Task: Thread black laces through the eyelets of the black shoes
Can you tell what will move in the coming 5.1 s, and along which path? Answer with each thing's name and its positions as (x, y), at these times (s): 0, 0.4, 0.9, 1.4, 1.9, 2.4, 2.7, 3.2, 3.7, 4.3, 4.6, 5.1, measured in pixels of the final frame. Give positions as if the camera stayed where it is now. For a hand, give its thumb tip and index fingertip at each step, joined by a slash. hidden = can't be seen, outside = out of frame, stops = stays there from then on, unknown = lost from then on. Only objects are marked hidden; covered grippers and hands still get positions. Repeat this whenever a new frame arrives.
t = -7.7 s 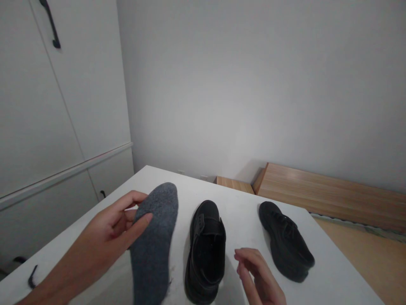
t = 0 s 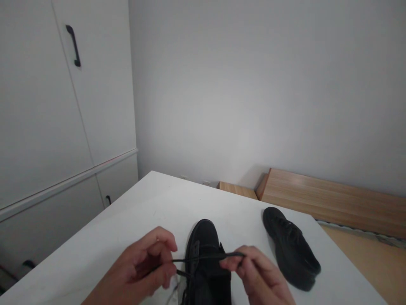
black shoelace: (202, 258) (212, 243) (215, 235) (209, 232) (208, 233) (210, 233) (216, 233) (216, 231) (226, 242) (225, 234) (232, 239) hidden
left hand: (174, 260)/(169, 257) (109, 204)/(110, 194) (128, 190)/(130, 182) (176, 215)/(179, 213) (191, 244)/(193, 248) (192, 243)/(198, 246) (203, 244)/(199, 248) (201, 241)/(203, 246) (227, 219)/(225, 224) (210, 225)/(210, 226) unknown

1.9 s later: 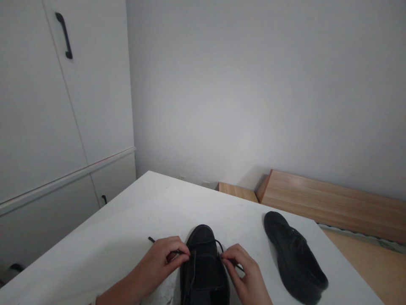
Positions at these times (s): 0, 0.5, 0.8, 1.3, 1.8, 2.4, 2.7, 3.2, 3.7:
black leather shoe: (204, 270) (204, 270) (206, 272) (206, 273) (207, 295) (205, 283) (206, 284) (207, 285) (212, 274)
black shoelace: (206, 243) (208, 243) (214, 243) (214, 240) (225, 258) (224, 247) (231, 264) (270, 275) hidden
left hand: (187, 254)/(189, 258) (188, 253)/(195, 256) (200, 255)/(196, 259) (198, 251)/(200, 257) (227, 232)/(224, 237) (208, 233)/(209, 234) unknown
right hand: (226, 257)/(221, 263) (224, 259)/(217, 252) (225, 264)/(212, 259) (227, 254)/(214, 252) (229, 241)/(224, 244) (240, 236)/(241, 231) (257, 235)/(255, 233) unknown

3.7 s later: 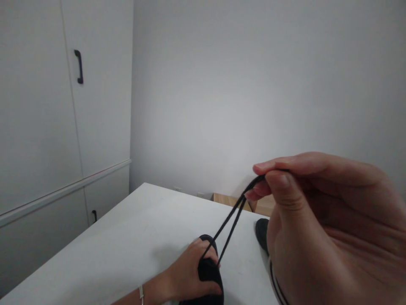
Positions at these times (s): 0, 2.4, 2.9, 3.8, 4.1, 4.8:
black shoelace: (230, 223) (209, 262) (209, 261) (211, 266) (224, 259) (232, 260)
left hand: (222, 300)/(219, 268) (185, 265)/(187, 275) (188, 262)/(191, 271) (200, 265)/(203, 272) (214, 226)/(214, 238) (239, 247)/(235, 242)

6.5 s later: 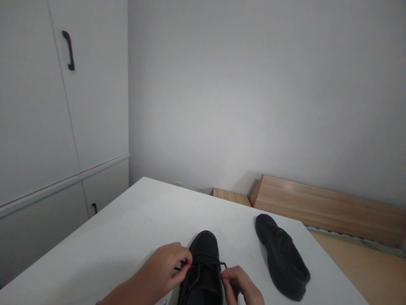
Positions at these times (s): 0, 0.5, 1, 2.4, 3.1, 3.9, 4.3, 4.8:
black leather shoe: (202, 274) (202, 274) (207, 278) (211, 280) stops
black shoelace: (207, 263) (207, 262) (211, 264) (223, 257) (225, 269) (210, 264) stops
left hand: (183, 265)/(189, 270) (188, 263)/(193, 273) (193, 279)/(200, 280) (228, 254)/(238, 261) (234, 267)/(245, 276) (185, 249)/(185, 255) (187, 274)/(194, 284) (191, 275)/(197, 285)

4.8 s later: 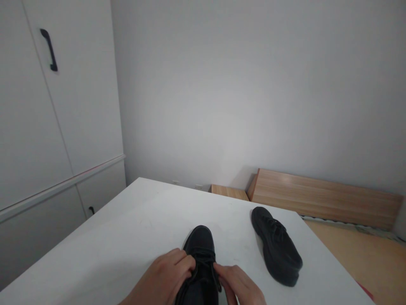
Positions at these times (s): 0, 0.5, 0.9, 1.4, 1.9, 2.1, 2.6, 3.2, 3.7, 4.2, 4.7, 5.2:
black leather shoe: (200, 269) (203, 273) (201, 275) (199, 278) stops
black shoelace: (203, 259) (204, 259) (205, 256) (213, 253) (209, 265) (207, 268) (209, 263) (211, 267) (210, 261) (213, 266) (213, 259) (210, 259)
left hand: (187, 268)/(193, 278) (184, 276)/(194, 281) (194, 272)/(199, 284) (216, 255)/(216, 249) (214, 274)/(216, 271) (205, 277)/(213, 286) (202, 262)/(207, 275) (202, 253)/(193, 247) (217, 261)/(216, 268) (209, 261)/(202, 263) (205, 266)/(212, 283) (211, 266)/(214, 269)

